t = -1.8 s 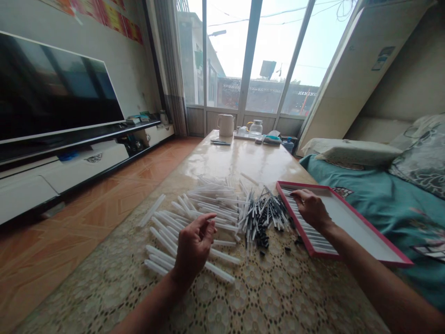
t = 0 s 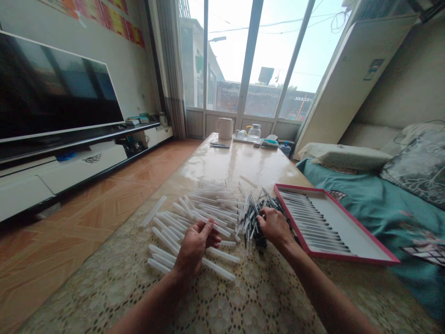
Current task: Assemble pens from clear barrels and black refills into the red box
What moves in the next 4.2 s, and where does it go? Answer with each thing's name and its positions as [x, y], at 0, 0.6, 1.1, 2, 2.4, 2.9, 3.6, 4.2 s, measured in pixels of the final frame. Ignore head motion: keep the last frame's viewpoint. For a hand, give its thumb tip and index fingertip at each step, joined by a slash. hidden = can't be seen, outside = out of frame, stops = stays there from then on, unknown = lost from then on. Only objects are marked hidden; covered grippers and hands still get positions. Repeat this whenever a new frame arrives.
clear pen barrel: [212, 225] [207, 219] [212, 223] [215, 225] [219, 227] stops
black pen refill: [259, 215] [242, 223] [234, 229] hidden hidden hidden hidden hidden
small black end plug: hidden hidden hidden [272, 233] [243, 231] [243, 230] [244, 232] [244, 234]
left hand: [216, 219]/[217, 227] [195, 214]/[199, 217] [210, 219]/[214, 220] [214, 226]/[213, 222] [219, 227]/[217, 224] [220, 227]/[218, 225] [226, 229]/[222, 226] [227, 229]/[223, 227]
right hand: [258, 215]/[259, 217] [262, 230]/[255, 230] [252, 237]/[243, 235] [277, 237]/[272, 239] [248, 232]/[246, 229] [247, 232]/[245, 231] [244, 236]/[245, 235] [245, 237]/[244, 237]

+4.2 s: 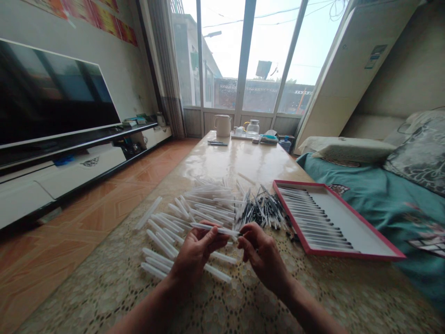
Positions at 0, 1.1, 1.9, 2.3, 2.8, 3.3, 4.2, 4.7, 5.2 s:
clear pen barrel: [215, 229] [216, 230] [216, 231] [218, 233] [221, 235] [237, 223] [245, 224] stops
left hand: [221, 230]/[217, 228] [221, 230]/[218, 229] [221, 230]/[218, 230] [223, 231]/[220, 231] [225, 234]/[225, 234] [219, 229]/[217, 222] [196, 231]/[205, 225] [199, 234]/[205, 232] [204, 236]/[209, 229]
right hand: [240, 237]/[240, 238] [241, 240]/[241, 244] [241, 239]/[240, 243] [241, 237]/[245, 255] [244, 232]/[246, 255] [244, 236]/[240, 239] [249, 233]/[246, 235] stops

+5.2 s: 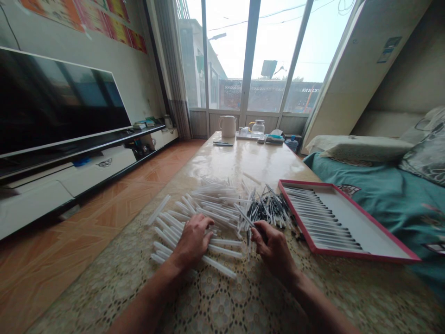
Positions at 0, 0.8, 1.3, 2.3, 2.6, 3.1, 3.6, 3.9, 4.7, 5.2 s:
clear pen barrel: [248, 220] [246, 221] [241, 226] [237, 235] [237, 237] [272, 202] [309, 185] [303, 191] [296, 187] hidden
small clear pen tip: hidden [219, 232] [218, 219] [225, 230] [227, 232] hidden hidden hidden hidden hidden
left hand: [210, 232]/[215, 226] [215, 235]/[220, 232] [217, 220]/[218, 219] [226, 226]/[226, 228] [228, 229]/[227, 230] [224, 227]/[223, 214] [226, 229]/[225, 217] stops
right hand: [253, 230]/[251, 233] [252, 231]/[250, 231] [255, 236]/[249, 233] [246, 241]/[248, 248] [244, 241]/[248, 256] [274, 210]/[268, 208] [315, 189]/[313, 187] [311, 196]/[308, 196] [299, 194]/[299, 194] [272, 183]/[275, 183]

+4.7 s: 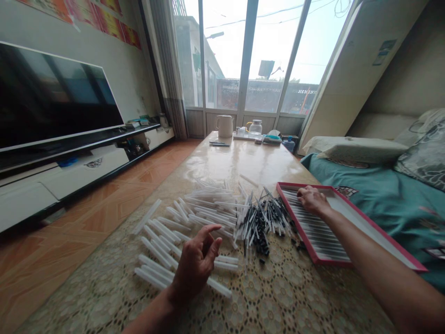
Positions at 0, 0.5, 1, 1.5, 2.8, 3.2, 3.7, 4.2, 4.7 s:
clear pen barrel: [249, 180] [249, 180] [249, 180] [249, 180] [208, 230] [212, 232] [208, 229] [203, 223] [205, 226]
black pen refill: hidden hidden hidden hidden hidden hidden [271, 223] [231, 235] [232, 236]
left hand: [220, 240]/[221, 229] [220, 240]/[222, 228] [220, 242]/[223, 230] [220, 242]/[223, 231] [205, 224]/[206, 231] [215, 229]/[212, 234] [210, 227]/[209, 233] [194, 222]/[195, 225] [197, 223]/[197, 225]
right hand: [298, 197]/[298, 197] [270, 186]/[273, 185] [261, 184]/[260, 182] [258, 189]/[253, 190] [262, 214]/[264, 211] [267, 221]/[269, 221] [271, 223]/[272, 224] [251, 243]/[247, 243] [252, 244]/[247, 244]

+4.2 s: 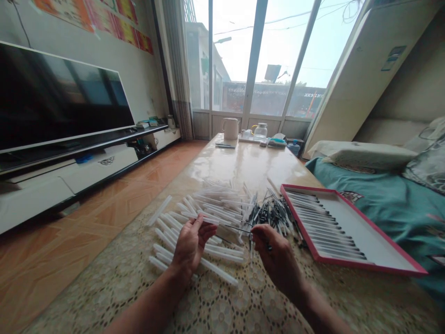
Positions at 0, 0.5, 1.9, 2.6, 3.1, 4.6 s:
clear pen barrel: [210, 220] [212, 222] [216, 225] [219, 228] stops
small black end plug: hidden hidden [268, 243] [245, 235] stops
left hand: [203, 216]/[205, 219] [207, 217]/[207, 219] [220, 226]/[219, 223] [226, 229]/[225, 226] [226, 229]/[225, 226] [228, 228]/[228, 228]
right hand: [257, 237]/[253, 237] [258, 237]/[253, 237] [270, 241]/[271, 244] [249, 237]/[251, 237] [249, 242]/[250, 241] [250, 241]/[246, 239]

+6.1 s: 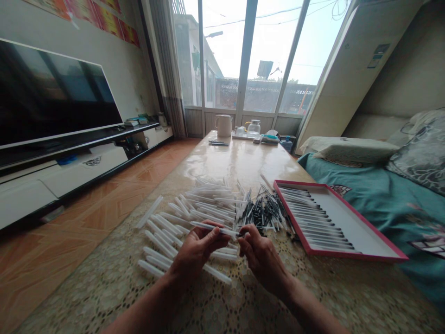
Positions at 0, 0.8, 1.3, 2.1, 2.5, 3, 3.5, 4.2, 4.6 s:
clear pen barrel: [214, 228] [215, 229] [217, 236] [243, 219] [242, 220] [240, 225] [230, 234] [231, 236] [232, 240]
small clear pen tip: hidden hidden hidden hidden [210, 239] [211, 225] [212, 225] [220, 232] [222, 235]
left hand: [221, 230]/[221, 229] [221, 230]/[222, 229] [232, 244]/[232, 240] [212, 242]/[216, 239] [210, 243]/[214, 243] [214, 227]/[212, 225] [212, 222]/[209, 222] [221, 229]/[221, 230] [222, 233]/[223, 234]
right hand: [242, 240]/[239, 240] [241, 240]/[239, 243] [236, 247]/[232, 243] [251, 231]/[249, 232] [250, 232]/[248, 232] [250, 235]/[246, 236] [242, 244]/[239, 244] [241, 242]/[244, 248] [240, 243]/[247, 260]

